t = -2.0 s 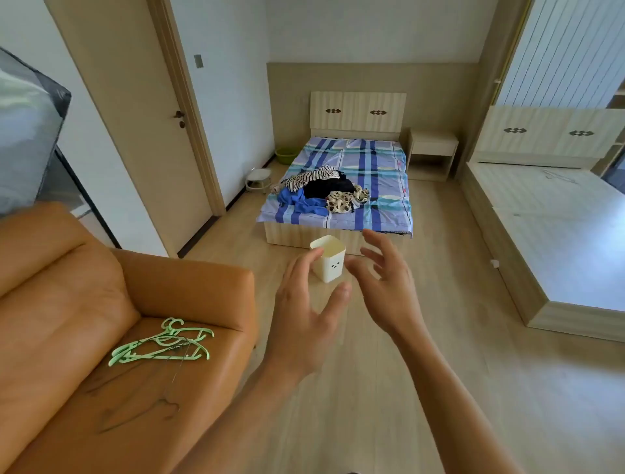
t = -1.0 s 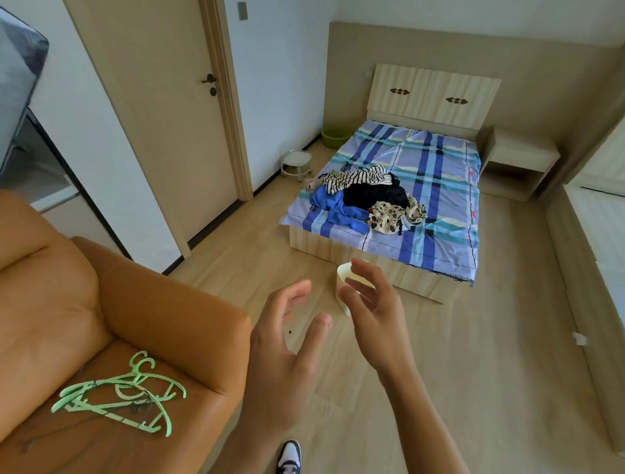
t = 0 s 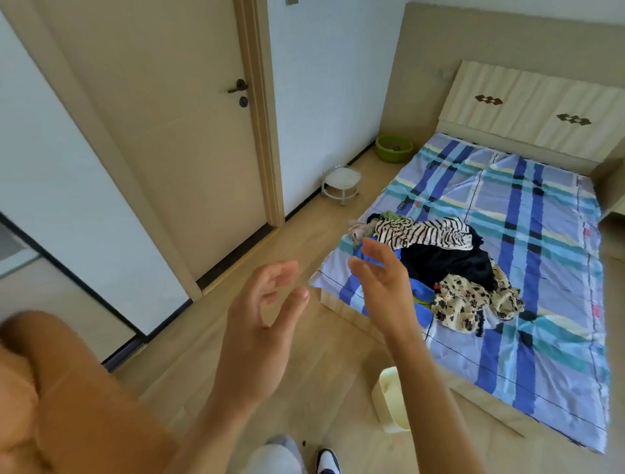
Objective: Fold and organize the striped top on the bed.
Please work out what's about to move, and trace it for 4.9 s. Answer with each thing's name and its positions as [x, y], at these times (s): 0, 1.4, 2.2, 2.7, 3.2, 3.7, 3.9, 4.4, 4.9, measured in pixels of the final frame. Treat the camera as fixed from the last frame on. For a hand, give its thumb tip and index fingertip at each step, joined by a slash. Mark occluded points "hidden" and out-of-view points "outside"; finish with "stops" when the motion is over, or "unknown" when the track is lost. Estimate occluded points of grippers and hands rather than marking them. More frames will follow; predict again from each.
left hand: [306, 291]/[304, 266] [302, 69]/[305, 72] [380, 65]/[383, 67] [422, 65]/[424, 69] [455, 72]/[458, 76] [449, 112]/[451, 115] [442, 130]/[443, 135] [423, 173]/[425, 177] [422, 172]/[425, 176]
right hand: [353, 259]/[361, 238] [321, 86]/[330, 84] [388, 82]/[397, 83] [431, 82]/[439, 85] [462, 94]/[470, 99] [447, 128]/[451, 135] [441, 146]/[446, 153] [427, 184]/[434, 187] [424, 184]/[432, 187]

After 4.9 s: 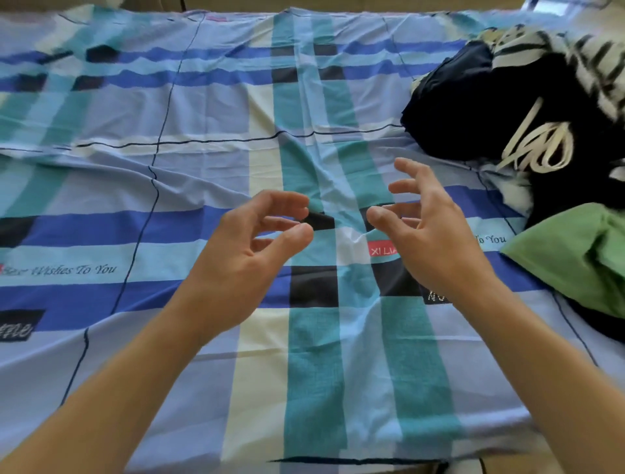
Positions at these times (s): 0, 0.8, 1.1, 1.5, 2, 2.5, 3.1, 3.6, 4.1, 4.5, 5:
black and white striped top: [581, 64] [581, 64] [581, 64] outside outside [388, 272] [313, 252] [302, 247] [314, 295] [321, 333] [331, 329]
left hand: [308, 229]/[315, 209] [392, 305]/[394, 255] [450, 338]/[429, 260] [461, 342]/[445, 263] [433, 293]/[418, 234] [316, 224]/[301, 195] [207, 142]/[195, 123] [158, 163]/[155, 162] [273, 256]/[236, 247] [324, 342]/[351, 322] [322, 299]/[293, 220]
right hand: [371, 205]/[395, 154] [401, 222]/[424, 161] [547, 166]/[572, 137] [623, 206]/outside [603, 73]/[617, 49] [301, 248]/[283, 162] [371, 224]/[383, 232] [435, 152]/[449, 188] [282, 411]/[314, 387] [312, 261]/[321, 263] [335, 230]/[322, 232]

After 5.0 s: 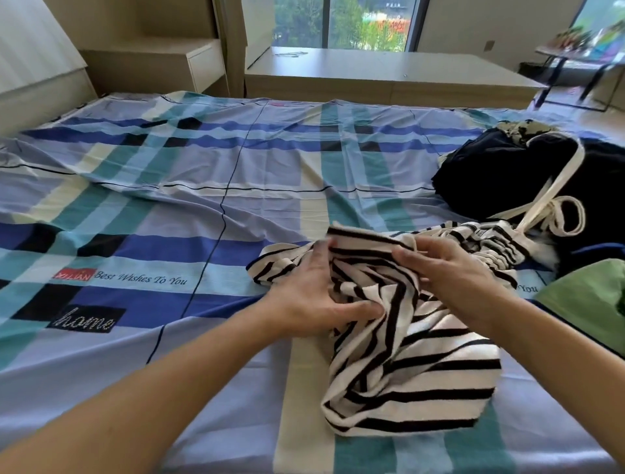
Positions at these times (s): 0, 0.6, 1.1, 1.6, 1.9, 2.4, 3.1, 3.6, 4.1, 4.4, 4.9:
black and white striped top: [395, 323] [379, 307] [346, 272] [379, 281] [382, 286] [371, 269] [380, 290] [366, 285] [386, 303] [385, 303] [381, 305]
left hand: [381, 306]/[351, 247] [278, 219]/[287, 195] [168, 178]/[170, 177] [301, 285]/[295, 233] [289, 280]/[298, 270] [261, 158]/[260, 192] [289, 249]/[314, 249] [289, 227]/[283, 238] [322, 255]/[310, 273] [308, 220]/[322, 232] [284, 239]/[292, 228]
right hand: [390, 253]/[377, 256] [387, 364]/[369, 273] [403, 302]/[405, 301] [517, 186]/[506, 200] [474, 259]/[486, 280] [360, 363]/[346, 274] [391, 261]/[406, 233] [414, 261]/[403, 254] [449, 247]/[438, 238] [427, 248]/[422, 243] [492, 226]/[471, 226]

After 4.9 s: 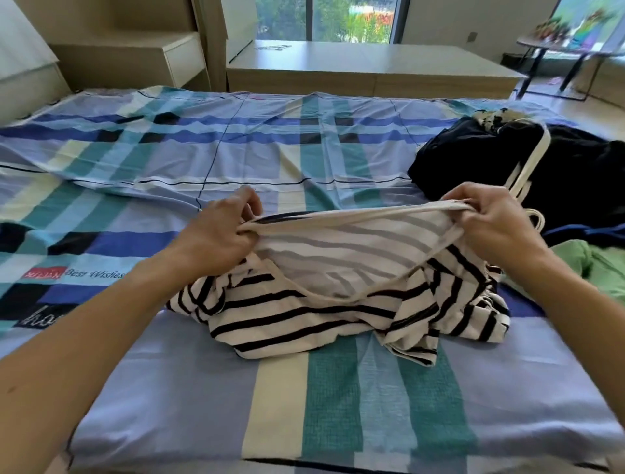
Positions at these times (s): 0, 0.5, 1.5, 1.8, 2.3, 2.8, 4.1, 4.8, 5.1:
black and white striped top: [342, 288] [347, 282] [350, 244] [325, 112] outside hidden [278, 193] [267, 248] [269, 253]
left hand: [252, 229]/[259, 218] [225, 183]/[245, 190] [196, 137]/[190, 145] outside unknown
right hand: [456, 210]/[436, 211] [455, 225]/[470, 247] [463, 195]/[452, 187] outside unknown

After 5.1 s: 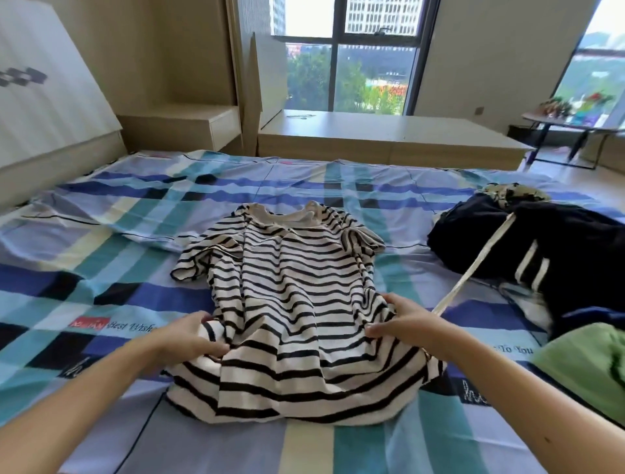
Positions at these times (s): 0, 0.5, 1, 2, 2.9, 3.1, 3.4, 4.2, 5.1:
black and white striped top: [298, 318] [279, 327] [286, 332] [293, 295] [291, 301] [287, 303] [278, 309] [275, 314] [275, 298]
left hand: [232, 350]/[219, 327] [160, 328]/[128, 335] [288, 339]/[273, 307] [321, 317]/[318, 305] [339, 306]/[324, 274] [338, 307]/[324, 274] [339, 307]/[324, 275] [337, 308]/[323, 277] [168, 218]/[171, 224]
right hand: [362, 337]/[372, 300] [400, 376]/[391, 356] [397, 383]/[386, 365] [385, 218]/[403, 208] [402, 248]/[397, 241] [380, 217]/[377, 199] [346, 228]/[347, 214] [334, 243]/[342, 230] [253, 256]/[259, 237]

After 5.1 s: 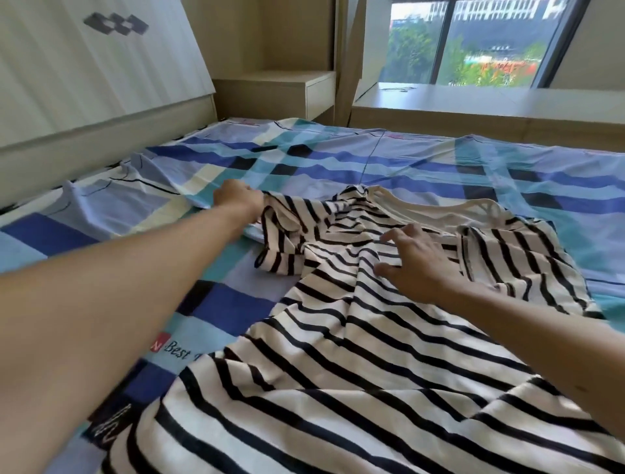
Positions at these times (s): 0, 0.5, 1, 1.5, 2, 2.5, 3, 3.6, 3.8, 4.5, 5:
black and white striped top: [400, 337] [387, 333] [397, 329] [405, 351] [451, 447] [490, 469] outside outside outside hidden outside
left hand: [258, 195]/[260, 203] [275, 211]/[247, 220] [315, 132]/[303, 143] [359, 273]/[355, 244] [293, 419]/[279, 382] unknown
right hand: [372, 266]/[380, 236] [323, 254]/[330, 226] [325, 241]/[342, 217] [409, 241]/[419, 233] outside/[517, 452] outside unknown

